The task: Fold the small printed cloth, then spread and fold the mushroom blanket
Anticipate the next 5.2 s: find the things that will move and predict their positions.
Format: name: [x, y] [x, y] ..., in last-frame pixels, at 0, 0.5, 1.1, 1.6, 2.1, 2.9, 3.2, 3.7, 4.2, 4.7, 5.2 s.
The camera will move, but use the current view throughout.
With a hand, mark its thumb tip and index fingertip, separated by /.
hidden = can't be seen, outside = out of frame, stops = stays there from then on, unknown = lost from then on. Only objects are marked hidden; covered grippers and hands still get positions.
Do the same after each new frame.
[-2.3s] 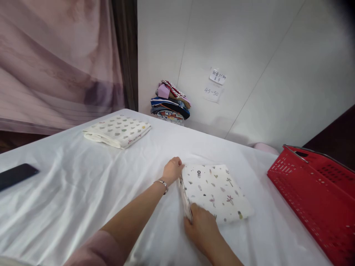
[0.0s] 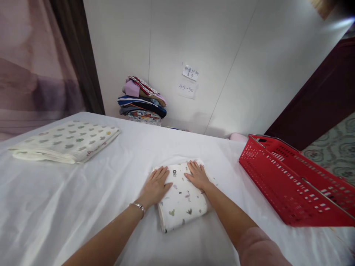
small white printed cloth: [182, 194] [188, 191] [188, 196] [189, 200] [189, 202] [190, 202] [190, 199] [190, 198] [191, 196] [187, 197] [188, 198]
left hand: [171, 183]/[170, 171] [171, 183]/[170, 171] [161, 194]/[159, 182] [163, 214]/[160, 208] [158, 225]/[153, 228] [155, 220]/[156, 226] [155, 221]/[156, 226] [159, 199]/[156, 199] [164, 184]/[161, 179] [163, 183]/[162, 177] [160, 182]/[159, 178]
right hand: [185, 174]/[188, 163] [205, 176]/[209, 167] [209, 185]/[213, 179] [211, 191]/[215, 185] [188, 205]/[186, 190] [160, 209]/[151, 205] [159, 194]/[154, 185] [170, 181]/[166, 172] [171, 181]/[167, 175] [166, 169]/[166, 162] [165, 168]/[165, 165]

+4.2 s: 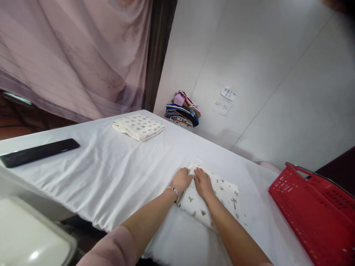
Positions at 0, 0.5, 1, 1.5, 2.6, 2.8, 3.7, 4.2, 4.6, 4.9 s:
left hand: [192, 176]/[189, 172] [191, 175]/[190, 171] [189, 174]/[188, 170] [190, 176]/[189, 173] [184, 204]/[181, 203] [184, 203]/[180, 205] [196, 198]/[199, 186] [194, 200]/[194, 189] [203, 195]/[201, 183] [202, 196]/[199, 183]
right hand: [197, 177]/[194, 171] [194, 165]/[194, 161] [193, 165]/[193, 163] [194, 165]/[194, 161] [189, 179]/[189, 170] unknown

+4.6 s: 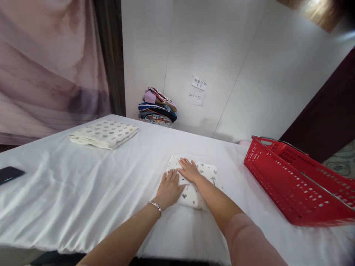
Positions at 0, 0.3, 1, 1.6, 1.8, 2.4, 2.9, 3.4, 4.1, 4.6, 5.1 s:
small white printed cloth: [194, 183] [193, 184] [194, 182] [189, 184] [186, 187] [187, 189] [185, 193] stops
left hand: [184, 185]/[182, 174] [184, 185]/[180, 175] [183, 184]/[181, 175] [166, 171]/[167, 164] [163, 168]/[162, 164] [163, 170]/[163, 166] [164, 166]/[165, 163] [167, 169]/[167, 163] [166, 171]/[168, 166] [161, 170]/[156, 161] [160, 166]/[157, 157]
right hand: [178, 169]/[178, 161] [187, 170]/[188, 161] [210, 176]/[212, 168] [211, 191]/[213, 182] [211, 195]/[211, 185] [200, 181]/[201, 172] [203, 178]/[204, 181] [184, 173]/[185, 163] [179, 168]/[179, 160] [197, 174]/[199, 175] [197, 175]/[201, 179]

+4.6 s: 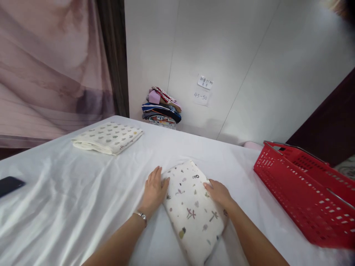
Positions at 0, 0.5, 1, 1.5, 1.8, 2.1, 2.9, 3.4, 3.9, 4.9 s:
small white printed cloth: [192, 205] [191, 204] [182, 194] [181, 195] [181, 195] stops
left hand: [167, 179]/[162, 169] [167, 174]/[163, 164] [171, 175]/[166, 165] [169, 180]/[166, 171] [169, 180]/[167, 172] [169, 179]/[168, 172] [168, 180]/[169, 174] [168, 181]/[168, 174] [169, 196]/[166, 185] [184, 217]/[180, 199]
right hand: [206, 183]/[208, 183] [206, 184]/[209, 187] [204, 181]/[206, 186] [196, 166]/[198, 169] [198, 164]/[198, 166] [199, 166]/[199, 169] [202, 189]/[201, 185] [207, 192]/[203, 194] [206, 198]/[206, 188] [184, 184]/[188, 174]

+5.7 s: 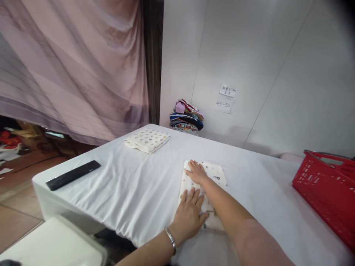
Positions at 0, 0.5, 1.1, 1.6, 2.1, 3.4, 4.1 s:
small white printed cloth: [204, 192] [205, 194] [199, 174] stops
left hand: [208, 215]/[205, 196] [183, 201]/[180, 190] [181, 154]/[182, 149] [179, 171]/[177, 161] [185, 186]/[185, 181] [189, 187]/[191, 186] [190, 189]/[191, 189]
right hand: [185, 170]/[188, 162] [207, 167]/[210, 166] [222, 174]/[226, 178] [222, 179]/[225, 184] [220, 192]/[218, 188] [224, 193]/[220, 193] [226, 193]/[221, 193]

